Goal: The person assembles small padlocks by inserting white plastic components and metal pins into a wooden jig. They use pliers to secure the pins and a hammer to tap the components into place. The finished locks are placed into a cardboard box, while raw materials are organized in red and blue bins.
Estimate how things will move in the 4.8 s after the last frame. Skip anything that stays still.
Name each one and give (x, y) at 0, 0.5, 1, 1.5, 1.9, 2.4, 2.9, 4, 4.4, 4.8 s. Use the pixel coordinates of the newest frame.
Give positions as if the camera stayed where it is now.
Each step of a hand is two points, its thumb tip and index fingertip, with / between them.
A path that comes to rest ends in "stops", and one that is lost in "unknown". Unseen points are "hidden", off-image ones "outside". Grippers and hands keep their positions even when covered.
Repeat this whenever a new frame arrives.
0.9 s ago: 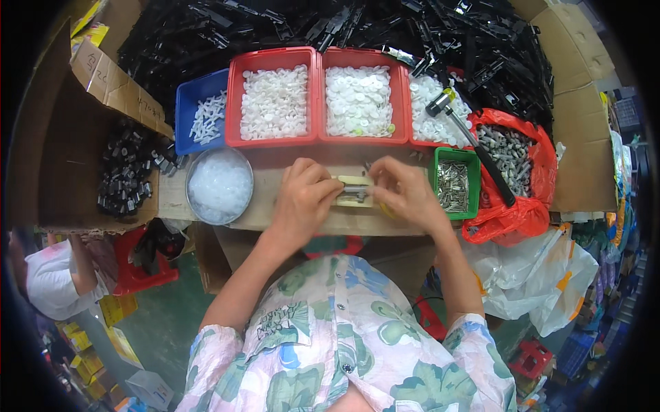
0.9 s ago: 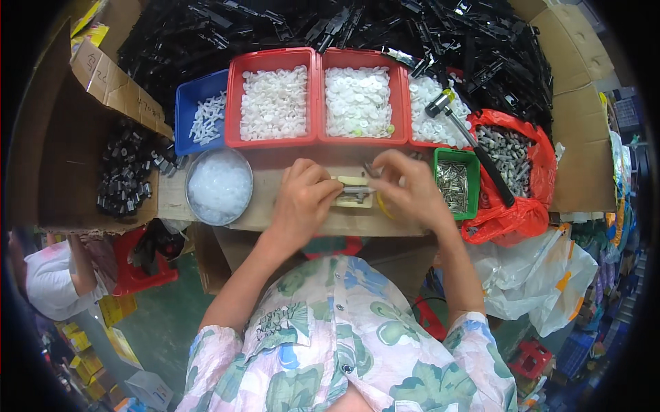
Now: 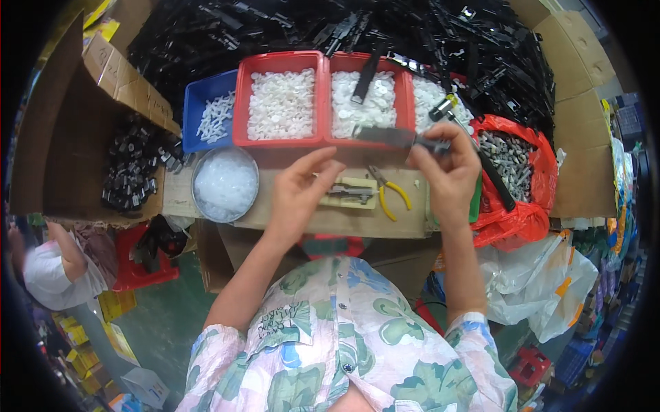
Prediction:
long black plastic cover plate: (400, 138) (350, 181) (332, 187) (338, 188) (340, 188) (340, 190) (341, 189) (337, 186) stops
mallet with yellow and black head: (474, 145) (474, 145) (474, 145) (474, 145) (474, 143) (461, 157) (431, 214) (394, 214) (367, 207) (376, 203)
left hand: (335, 172)/(336, 157) (316, 179)/(316, 165) (283, 177)/(279, 162) (307, 192)/(303, 171) (333, 205)/(335, 185) (332, 203)/(335, 186) (334, 203)/(337, 184) (348, 219)/(345, 195) (349, 221)/(349, 200) (348, 219)/(349, 199)
right hand: (412, 147)/(425, 129) (366, 193)/(370, 172) (349, 197)/(353, 179) (359, 191)/(363, 172) (468, 137)/(475, 129) (457, 162)/(459, 155) (410, 213)/(413, 195) (386, 214)/(391, 197) (359, 203)/(358, 182) (367, 192)/(367, 177)

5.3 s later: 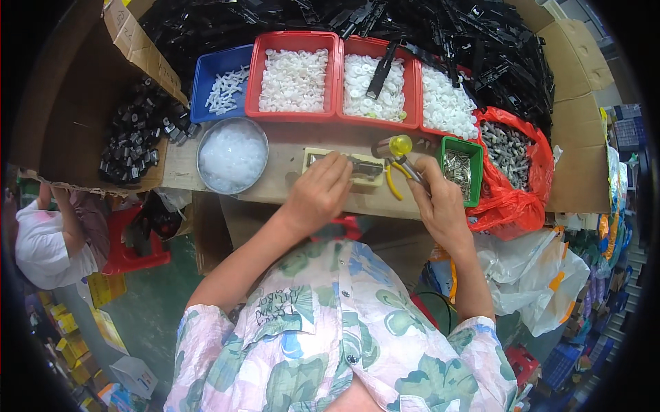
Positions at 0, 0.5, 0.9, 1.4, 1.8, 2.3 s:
mallet with yellow and black head: (424, 183) (414, 181) (420, 182) (407, 193) (420, 195) (434, 188)
right hand: (412, 181)/(417, 172) (404, 181)/(410, 166) (409, 186)/(411, 163) (407, 190)/(410, 165) (413, 197)/(415, 176) (416, 187)/(423, 160)

